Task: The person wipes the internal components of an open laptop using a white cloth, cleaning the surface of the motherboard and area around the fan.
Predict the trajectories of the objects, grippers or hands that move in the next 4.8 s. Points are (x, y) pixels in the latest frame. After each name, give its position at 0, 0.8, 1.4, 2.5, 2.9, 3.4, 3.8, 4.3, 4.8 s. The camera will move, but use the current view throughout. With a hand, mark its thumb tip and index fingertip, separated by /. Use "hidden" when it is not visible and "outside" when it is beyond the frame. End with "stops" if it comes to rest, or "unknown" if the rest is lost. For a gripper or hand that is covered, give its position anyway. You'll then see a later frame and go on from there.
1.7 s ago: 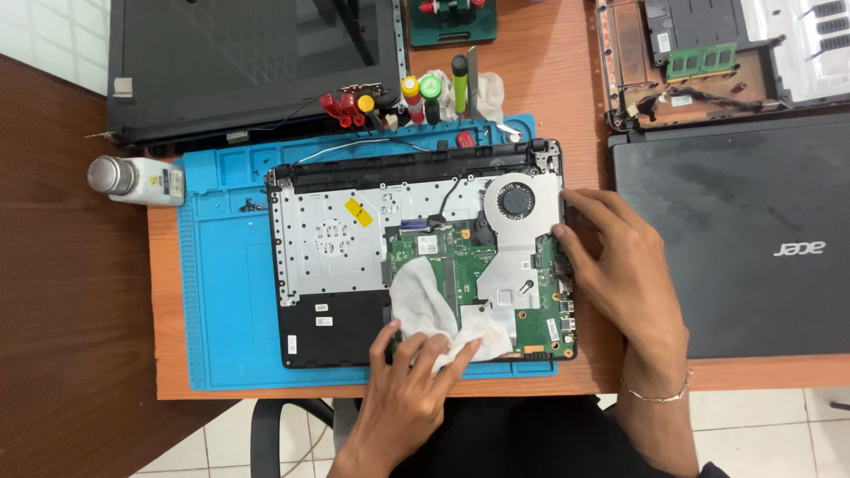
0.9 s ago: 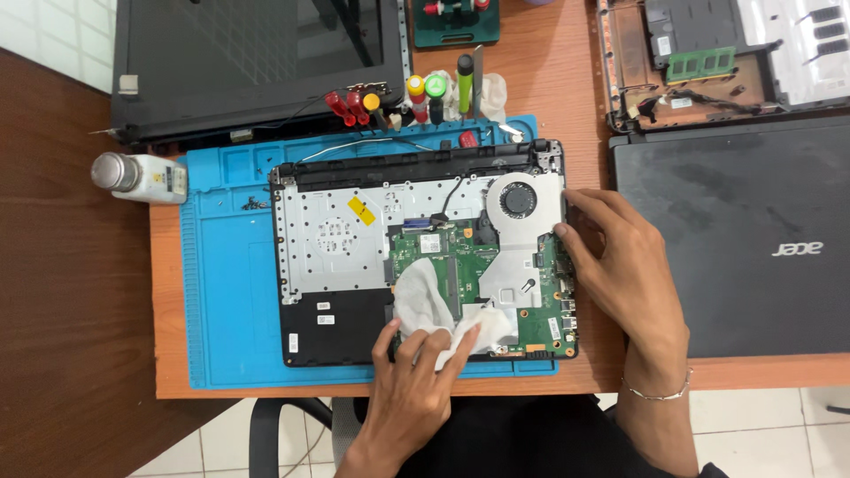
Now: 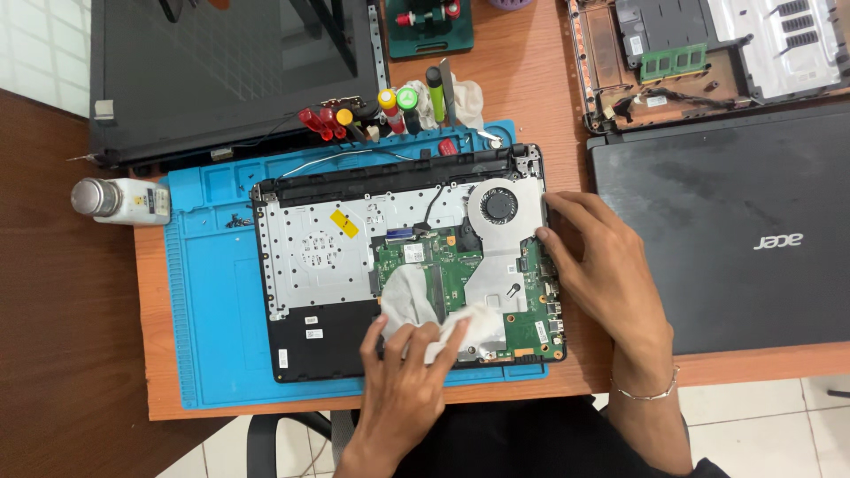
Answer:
white cleaning cloth: (433, 316) (462, 325) (462, 322) (477, 314) (486, 324) (504, 325) (504, 320) (502, 318) (503, 307)
left hand: (427, 364)/(463, 322) (463, 359)/(508, 341) (462, 359)/(501, 332) (499, 354)/(535, 323) (505, 368)/(543, 349) (521, 373)/(554, 354) (523, 358)/(560, 338) (524, 359)/(554, 343) (518, 343)/(553, 319)

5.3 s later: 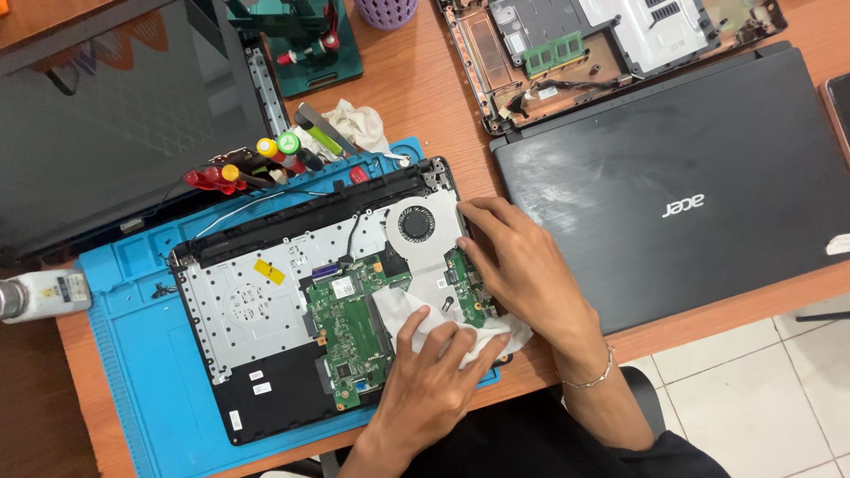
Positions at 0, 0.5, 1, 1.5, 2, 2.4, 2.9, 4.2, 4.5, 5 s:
white cleaning cloth: (449, 328) (443, 320) (440, 304) (438, 303) (439, 307) (440, 304) (437, 303) (436, 283) (436, 286) (427, 303)
left hand: (469, 360)/(502, 333) (458, 349)/(493, 314) (455, 337)/(482, 296) (449, 341)/(482, 293) (450, 338)/(483, 301) (449, 332)/(485, 296) (449, 334)/(487, 304) (435, 315)/(478, 276) (436, 314)/(480, 276) (448, 291)/(422, 280)
right hand: (461, 241)/(461, 206) (481, 238)/(473, 206) (495, 261)/(477, 226) (490, 266)/(473, 237) (489, 268)/(472, 236) (496, 266)/(473, 238) (504, 262)/(474, 234) (512, 257)/(474, 230) (513, 256)/(474, 229) (513, 251)/(480, 222)

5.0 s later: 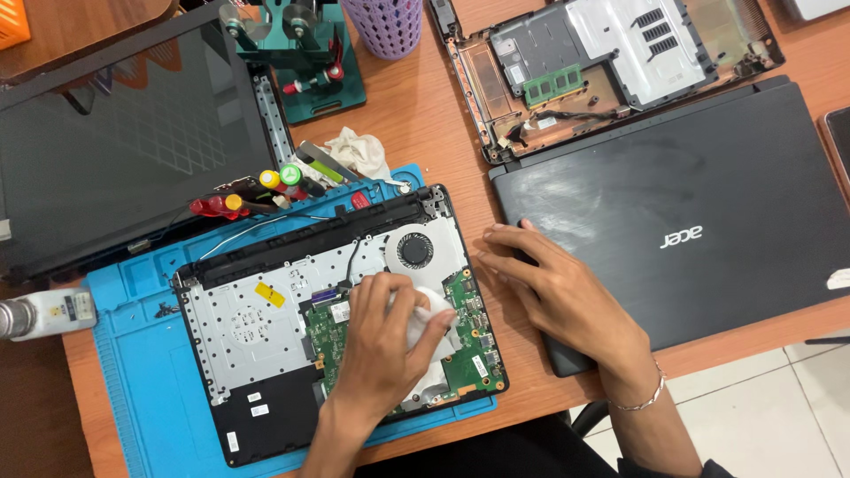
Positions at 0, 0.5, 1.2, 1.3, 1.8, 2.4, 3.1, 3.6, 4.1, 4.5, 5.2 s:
white cleaning cloth: (428, 329) (423, 311) (424, 307) (425, 305) (424, 308) (422, 306) (419, 309) (421, 315) (414, 316) (418, 326) (397, 385)
left hand: (448, 317)/(423, 306) (460, 322)/(472, 304) (460, 330)/(478, 300) (460, 327)/(477, 297) (457, 327)/(474, 300) (457, 325)/(476, 299) (452, 328)/(472, 302) (440, 322)/(452, 292) (445, 332)/(462, 308) (425, 343)/(440, 320) (423, 421)/(432, 386)
right hand: (513, 278)/(480, 250) (509, 278)/(485, 250) (505, 280)/(483, 249) (505, 280)/(483, 249) (504, 278)/(482, 250) (502, 278)/(479, 250) (500, 281)/(478, 252) (499, 281)/(477, 253) (498, 281)/(476, 255) (491, 284)/(473, 257) (475, 306)/(461, 261)

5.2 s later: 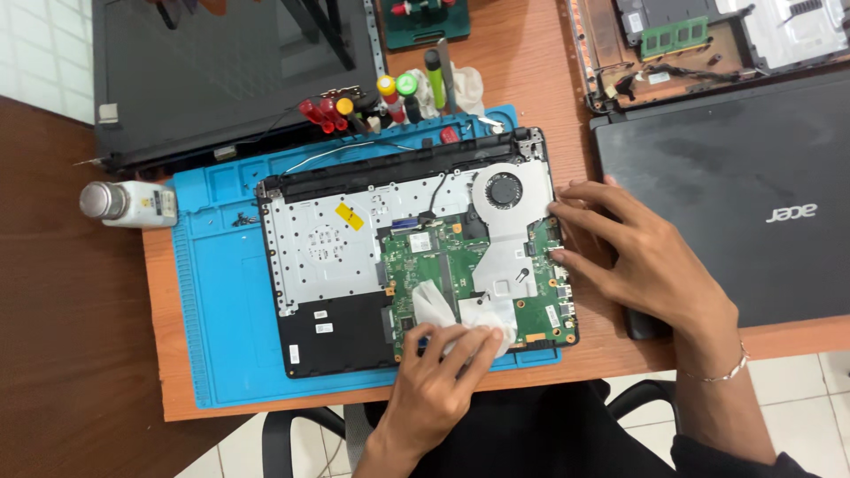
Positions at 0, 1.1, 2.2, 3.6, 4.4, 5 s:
white cleaning cloth: (456, 323) (425, 309) (420, 307) (430, 277) (429, 300) (429, 273)
left hand: (475, 362)/(493, 329) (424, 331)/(452, 307) (421, 325)/(431, 313) (435, 302)/(449, 279) (415, 319)/(458, 300) (409, 299)/(444, 264)
right hand: (555, 256)/(550, 206) (498, 292)/(486, 246) unknown

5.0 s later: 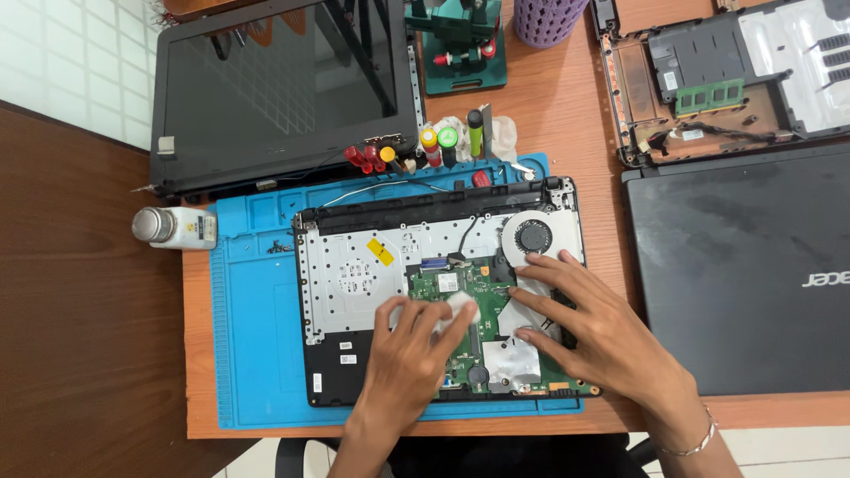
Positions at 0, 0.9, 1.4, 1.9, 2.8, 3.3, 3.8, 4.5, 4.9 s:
white cleaning cloth: (452, 312) (452, 329) (446, 349) (451, 317) (445, 342) (452, 302) (453, 299) (452, 284) (448, 284)
left hand: (431, 336)/(467, 304) (440, 351)/(476, 323) (433, 370)/(469, 353) (441, 348)/(466, 311) (429, 376)/(465, 340) (444, 331)/(460, 301) (431, 331)/(463, 292) (443, 310)/(460, 271) (444, 311)/(458, 271)

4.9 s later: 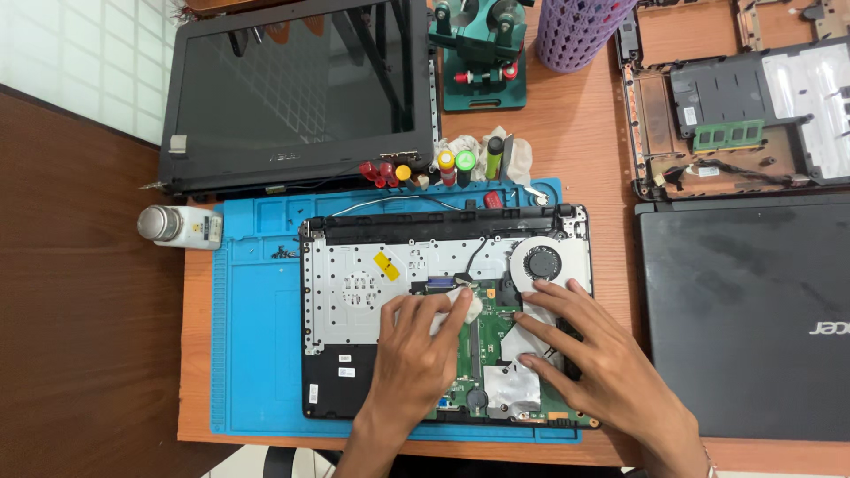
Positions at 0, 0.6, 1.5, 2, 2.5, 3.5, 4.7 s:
white cleaning cloth: (454, 305) (455, 313) (451, 313) (441, 310) (440, 310) (431, 308) (410, 317)
left hand: (448, 332)/(465, 293) (450, 337)/(465, 299) (458, 331)/(457, 304) (447, 336)/(452, 300) (442, 338)/(447, 303) (424, 335)/(438, 301) (410, 343)/(427, 316)

